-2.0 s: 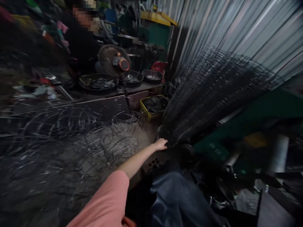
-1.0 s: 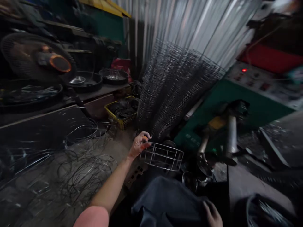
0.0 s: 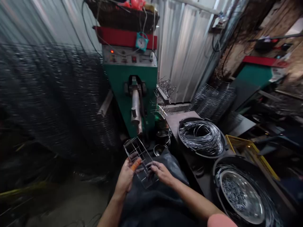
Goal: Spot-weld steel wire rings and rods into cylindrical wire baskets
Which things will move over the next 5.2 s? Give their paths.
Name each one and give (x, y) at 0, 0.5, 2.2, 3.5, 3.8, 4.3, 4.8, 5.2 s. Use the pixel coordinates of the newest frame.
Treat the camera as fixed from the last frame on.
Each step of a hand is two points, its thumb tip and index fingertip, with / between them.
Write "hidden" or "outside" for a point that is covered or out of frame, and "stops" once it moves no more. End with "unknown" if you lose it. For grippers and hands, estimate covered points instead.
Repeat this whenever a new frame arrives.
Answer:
oval wire basket frame: (141, 162) (145, 166) (142, 166) (141, 168) (137, 169) (131, 173) stops
curved steel handle wires: hidden hidden hidden (208, 133) (156, 147) (140, 158) (143, 162) (146, 160)
left hand: (140, 160)/(137, 154) (145, 162)/(141, 158) (140, 164)/(135, 161) (138, 166)/(137, 158) (130, 159)/(133, 158) (118, 160)/(130, 163) (126, 161)/(130, 166) (130, 166)/(130, 169)
right hand: (151, 166)/(146, 168) (211, 129)/(215, 126) (212, 130)/(214, 128) (227, 128)/(224, 124) (172, 143)/(170, 144) (153, 154)/(155, 155) (156, 157)/(158, 157) (157, 150)/(157, 151)

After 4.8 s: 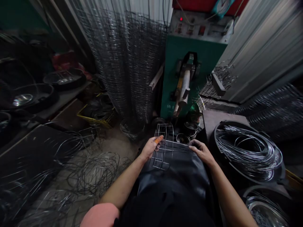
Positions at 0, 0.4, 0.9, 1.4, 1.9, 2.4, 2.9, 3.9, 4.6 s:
oval wire basket frame: (162, 147) (163, 147) (163, 134) (165, 126) (168, 127) stops
curved steel handle wires: (176, 144) (178, 144) (177, 131) (180, 119) (182, 123) (183, 122) (183, 121) stops
left hand: (163, 136)/(163, 141) (165, 141)/(162, 143) (165, 128)/(163, 129) (167, 118)/(165, 120) (169, 118)/(167, 120) (170, 118)/(167, 118) stops
right hand: (189, 146)/(189, 147) (193, 140)/(191, 141) (190, 127)/(188, 127) (191, 117)/(189, 117) (190, 120)/(189, 121) (190, 119)/(189, 120) (190, 119)/(188, 120) (180, 124)/(180, 121) (191, 120)/(189, 120)

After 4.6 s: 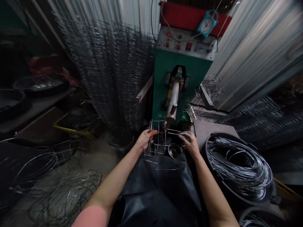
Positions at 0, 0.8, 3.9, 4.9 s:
oval wire basket frame: (156, 143) (155, 139) (129, 174) (165, 173)
curved steel handle wires: (173, 135) (171, 133) (161, 157) (208, 167)
left hand: (159, 132)/(155, 132) (158, 131)/(154, 130) (124, 164)/(123, 160) (149, 153)/(159, 159)
right hand: (180, 135)/(179, 135) (176, 135)/(175, 135) (187, 159)/(187, 150) (183, 209)/(177, 203)

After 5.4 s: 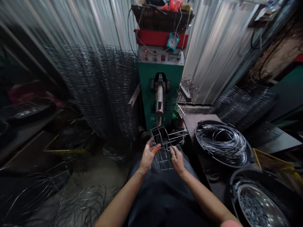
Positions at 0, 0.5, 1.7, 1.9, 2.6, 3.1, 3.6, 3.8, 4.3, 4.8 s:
oval wire basket frame: (162, 148) (157, 150) (153, 140) (154, 139) (155, 138) (154, 136) stops
curved steel handle wires: (178, 136) (176, 138) (164, 130) (164, 129) (164, 127) (165, 126) stops
left hand: (159, 145)/(153, 139) (156, 149)/(153, 149) (153, 133)/(149, 135) (154, 132)/(150, 134) (154, 129)/(150, 131) (153, 128)/(149, 129) (152, 127)/(148, 128) (152, 125)/(148, 127) stops
right hand: (172, 149)/(168, 150) (166, 154)/(163, 156) (165, 126)/(165, 128) (166, 125)/(165, 126) (165, 123)/(165, 125) (165, 127)/(167, 128) (164, 126)/(165, 126) stops

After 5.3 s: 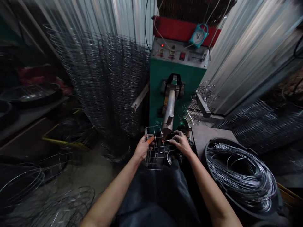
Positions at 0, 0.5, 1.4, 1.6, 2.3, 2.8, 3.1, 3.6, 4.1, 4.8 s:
oval wire basket frame: (155, 148) (154, 160) (152, 155) (148, 159) (146, 226) outside outside outside (151, 226) (151, 220)
curved steel handle wires: (169, 140) (170, 149) (170, 148) (170, 152) (154, 169) (158, 161) (160, 156) (163, 151) (163, 150) (160, 145)
left hand: (155, 137)/(153, 136) (155, 149)/(152, 146) (154, 147)/(153, 145) (147, 152)/(146, 149) (116, 160)/(119, 150) unknown
right hand: (169, 140)/(171, 141) (170, 152)/(172, 152) (174, 152)/(175, 149) (184, 154)/(184, 145) (168, 174)/(178, 170) (71, 176)/(68, 148) unknown

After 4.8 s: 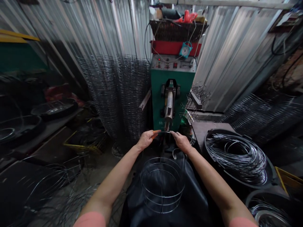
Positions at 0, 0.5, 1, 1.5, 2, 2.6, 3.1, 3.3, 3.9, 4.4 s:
oval wire basket frame: (162, 185) (169, 195) (168, 189) (168, 186) (167, 186) (167, 188) (165, 185) (166, 180) (168, 187) (161, 188)
left hand: (158, 135)/(161, 131) (156, 130)/(163, 126) (159, 136)/(164, 134) (160, 134)/(164, 132) (160, 132)/(164, 132) (160, 131)/(164, 132) (161, 131)/(164, 131) (160, 131)/(163, 132) (159, 130)/(161, 128) (134, 181)/(139, 199)
right hand: (174, 137)/(169, 131) (177, 131)/(169, 126) (175, 136)/(170, 132) (173, 134)/(169, 132) (173, 133)/(169, 132) (172, 133)/(170, 134) (176, 134)/(177, 138) stops

